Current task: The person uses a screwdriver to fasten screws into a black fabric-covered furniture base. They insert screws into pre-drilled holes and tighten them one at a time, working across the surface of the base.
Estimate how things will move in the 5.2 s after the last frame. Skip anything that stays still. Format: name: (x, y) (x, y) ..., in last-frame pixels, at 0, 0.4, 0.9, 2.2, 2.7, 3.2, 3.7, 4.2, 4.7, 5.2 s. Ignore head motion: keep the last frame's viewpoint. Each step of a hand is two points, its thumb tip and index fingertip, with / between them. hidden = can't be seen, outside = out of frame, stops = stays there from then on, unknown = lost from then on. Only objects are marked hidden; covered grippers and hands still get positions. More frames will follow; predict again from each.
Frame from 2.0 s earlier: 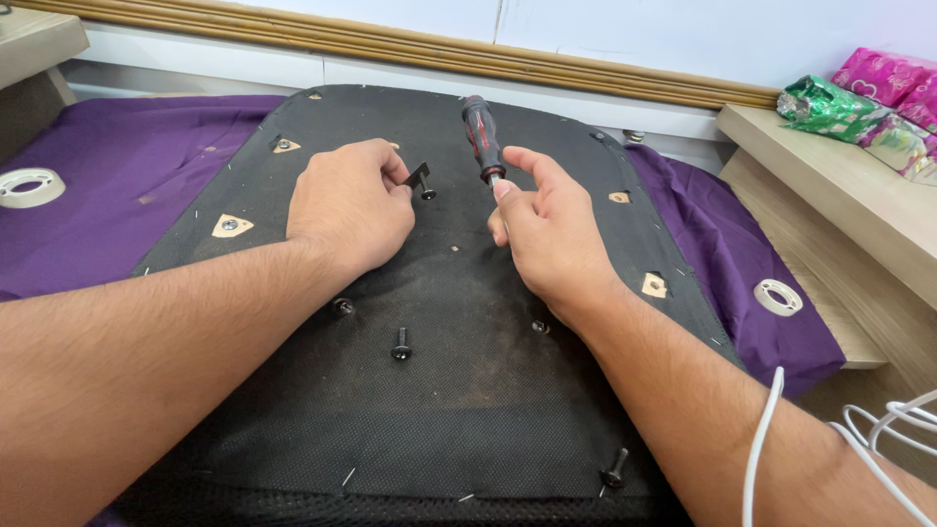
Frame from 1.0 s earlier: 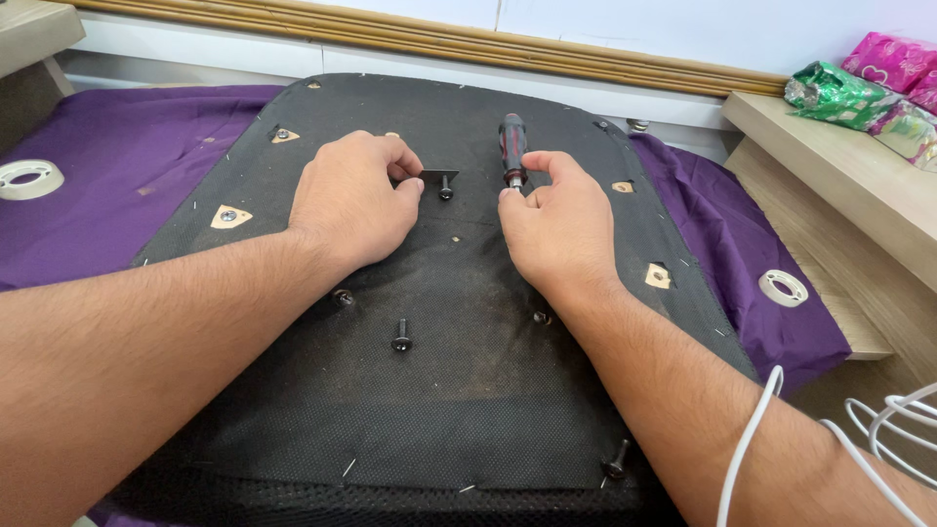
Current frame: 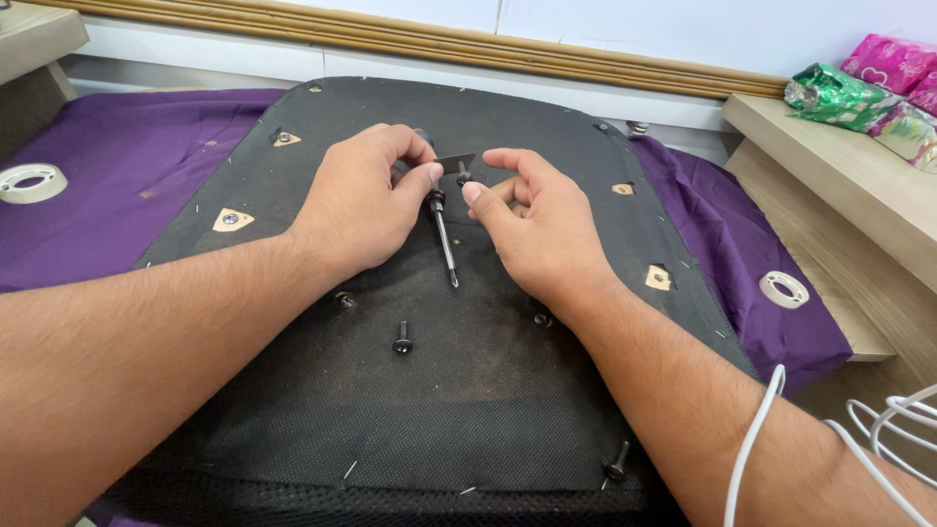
left hand: (435, 170)/(427, 173) (444, 183)/(437, 183) (445, 187)/(433, 190) (452, 176)/(454, 166) (452, 184)/(454, 180) (447, 176)/(449, 175) (442, 176)/(437, 172) (437, 162)/(428, 168) (442, 168)/(435, 175) (431, 174)/(426, 175)
right hand: (468, 195)/(484, 167) (464, 200)/(482, 171) (475, 199)/(488, 180) (469, 190)/(456, 197) (465, 192)/(454, 201) (469, 187)/(464, 191) (461, 180)/(458, 192) (475, 157)/(447, 191) (474, 159)/(478, 177) (457, 171)/(454, 189)

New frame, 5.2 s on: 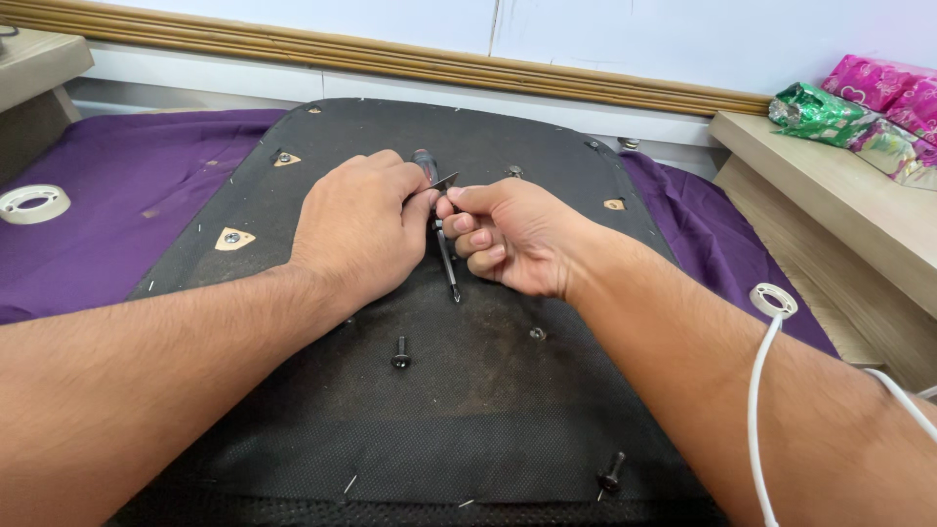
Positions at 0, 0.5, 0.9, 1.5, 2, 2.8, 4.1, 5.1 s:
small black metal plate with screw: (445, 181) (434, 182) (437, 161) (427, 167) (441, 169) (433, 174) (437, 175) (449, 177)
left hand: (427, 194)/(423, 195) (423, 199)/(411, 206) (417, 178)/(409, 193) (418, 186)/(403, 201) (426, 184)/(423, 184) (421, 191)/(420, 186) (429, 193)/(427, 181) (438, 189)/(435, 187)
right hand: (453, 191)/(450, 208) (443, 192)/(446, 216) (461, 166)/(456, 182) (439, 181)/(433, 205) (449, 174)/(438, 215) (438, 185)/(435, 220) (442, 189)/(440, 213) (443, 190)/(437, 197)

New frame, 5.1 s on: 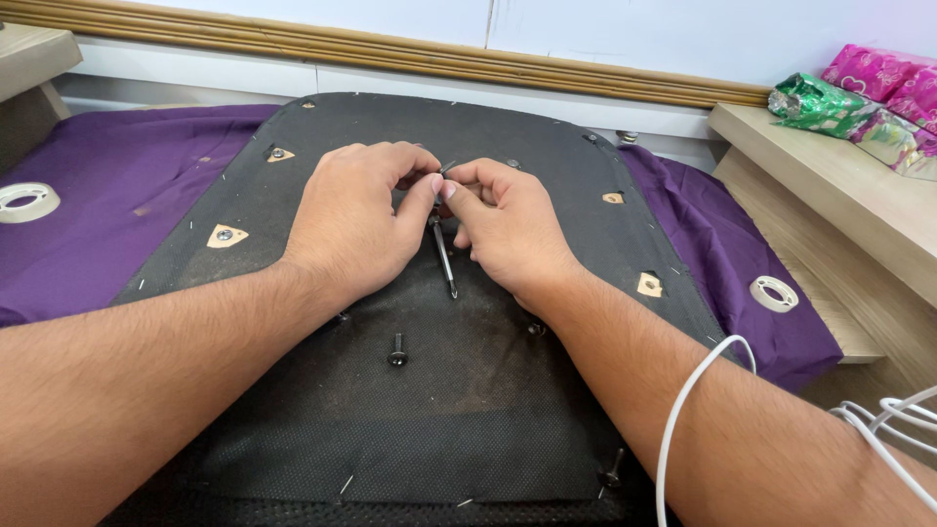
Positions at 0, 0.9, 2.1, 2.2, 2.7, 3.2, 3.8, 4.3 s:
black and red screwdriver: (435, 221) (435, 221) (435, 221) (435, 221) (428, 198) (405, 196) (396, 192) (399, 202)
small black metal plate with screw: (445, 170) (443, 171) (441, 173) (443, 172) (467, 156) (470, 175) (461, 191) (450, 195)
left hand: (434, 183)/(431, 181) (426, 177)/(426, 179) (417, 187)/(414, 195) (419, 182)/(417, 188) (433, 214)/(424, 176) (417, 210)/(410, 182) (404, 206)/(404, 180) (430, 212)/(413, 188)
right hand: (439, 183)/(433, 191) (446, 183)/(435, 210) (445, 186)/(438, 210) (443, 185)/(434, 212) (471, 170)/(468, 164) (478, 183)/(477, 186) (470, 183)/(476, 191) (460, 189)/(460, 185)

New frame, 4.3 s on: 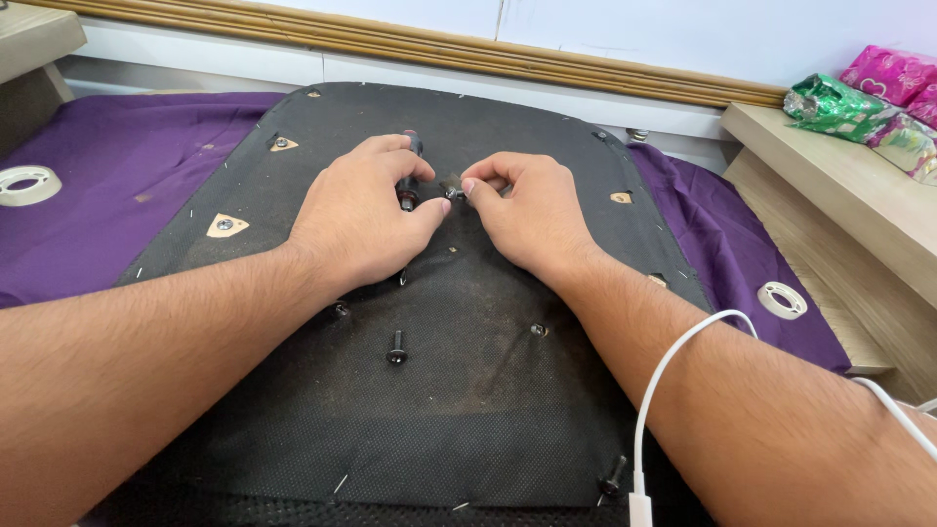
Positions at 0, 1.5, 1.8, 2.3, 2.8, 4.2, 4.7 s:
black and red screwdriver: (407, 196) (479, 173) (486, 155) (462, 167) (447, 177) (487, 178) (476, 195)
small black metal plate with screw: (458, 190) (408, 174) (410, 181) (407, 181) (422, 189) (422, 176) (420, 188)
left hand: (437, 207)/(421, 182) (401, 182)/(400, 186) (399, 196)/(399, 194) (395, 183)/(398, 186) (407, 191)/(406, 190) (404, 179)/(402, 181) (400, 189)/(408, 189)
right hand: (468, 184)/(469, 181) (475, 172)/(490, 157) (487, 170)/(492, 147) (456, 186)/(477, 149) (446, 194)/(452, 150) (481, 199)/(504, 176) (468, 213)/(491, 185)

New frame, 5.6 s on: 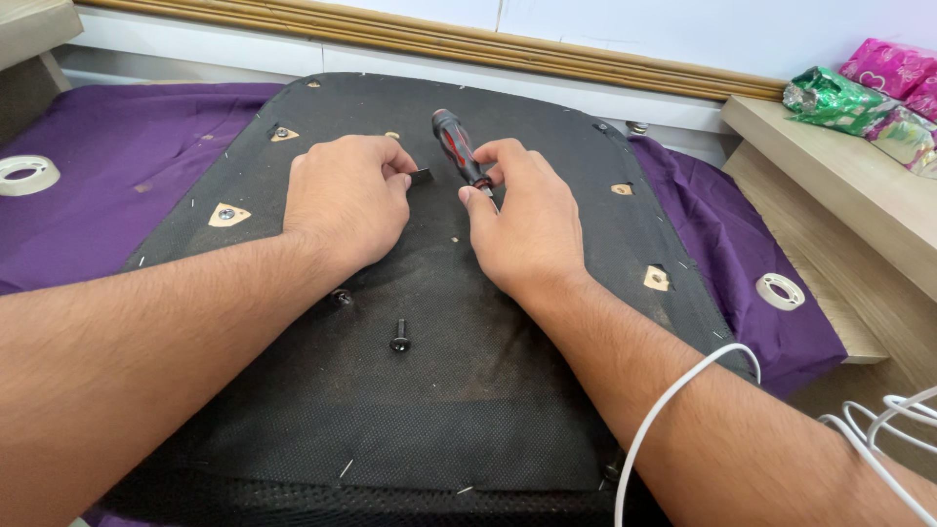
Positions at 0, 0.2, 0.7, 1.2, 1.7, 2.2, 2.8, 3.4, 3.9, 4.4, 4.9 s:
black and red screwdriver: (476, 176) (475, 179) (452, 149) (452, 149) (452, 149) (452, 149) (452, 149) (452, 149) (473, 179) (493, 172) (509, 178)
small black metal plate with screw: (420, 177) (421, 166) (447, 169) (464, 169) (456, 158) (447, 162) (445, 164) (448, 165) (416, 159) stops
left hand: (403, 176)/(407, 177) (399, 168)/(404, 169) (435, 176)/(436, 169) (453, 203)/(460, 172) (447, 173)/(446, 171) (440, 171)/(438, 158) (438, 172)/(434, 187) (440, 172)/(437, 172) (422, 172)/(413, 166) (412, 163)/(412, 179) (417, 172)/(411, 166)
right hand: (467, 196)/(479, 163) (476, 200)/(487, 175) (457, 184)/(459, 156) (477, 176)/(469, 163) (468, 174)/(462, 163) (452, 182)/(454, 170) (452, 187)/(447, 173) (454, 181)/(451, 170) (461, 198)/(483, 168) (492, 195)/(508, 170) (507, 194)/(522, 164)

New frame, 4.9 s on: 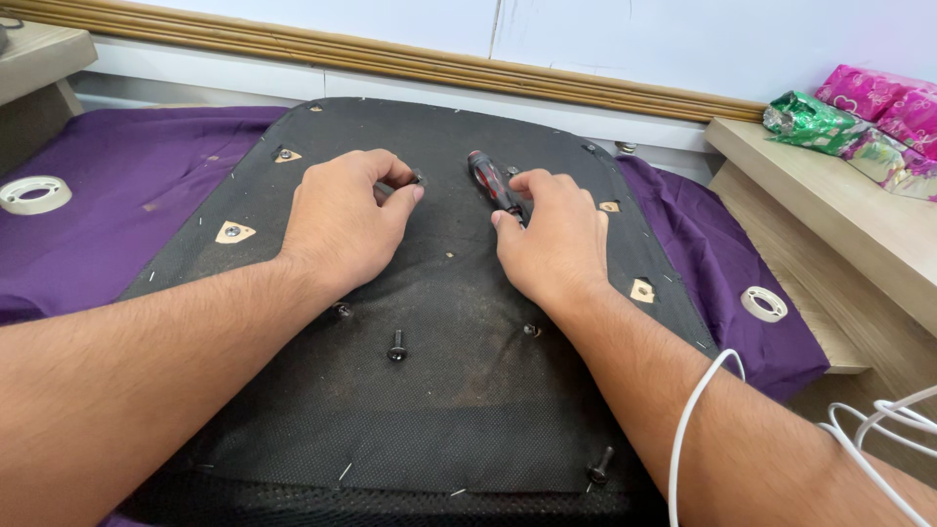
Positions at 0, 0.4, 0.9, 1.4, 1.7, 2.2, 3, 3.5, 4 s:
black and red screwdriver: (502, 198) (480, 160) stops
small black metal plate with screw: (413, 181) (423, 181) (428, 196) hidden hidden hidden (420, 183) (424, 184) (414, 199)
left hand: (413, 192)/(408, 186) (417, 200)/(413, 197) (417, 204)/(412, 209) (421, 195)/(400, 210) (415, 189)/(396, 215) (400, 177)/(392, 199) (410, 182)/(406, 198) (415, 192)/(415, 193) (405, 200)/(403, 204)
right hand: (500, 212)/(514, 183) (428, 201)/(440, 195) (441, 204)/(451, 204) (437, 186)/(449, 197) (425, 177)/(438, 192) (413, 180)/(428, 195) (428, 202)/(432, 201) (435, 200)/(433, 188) (472, 202)/(481, 180)

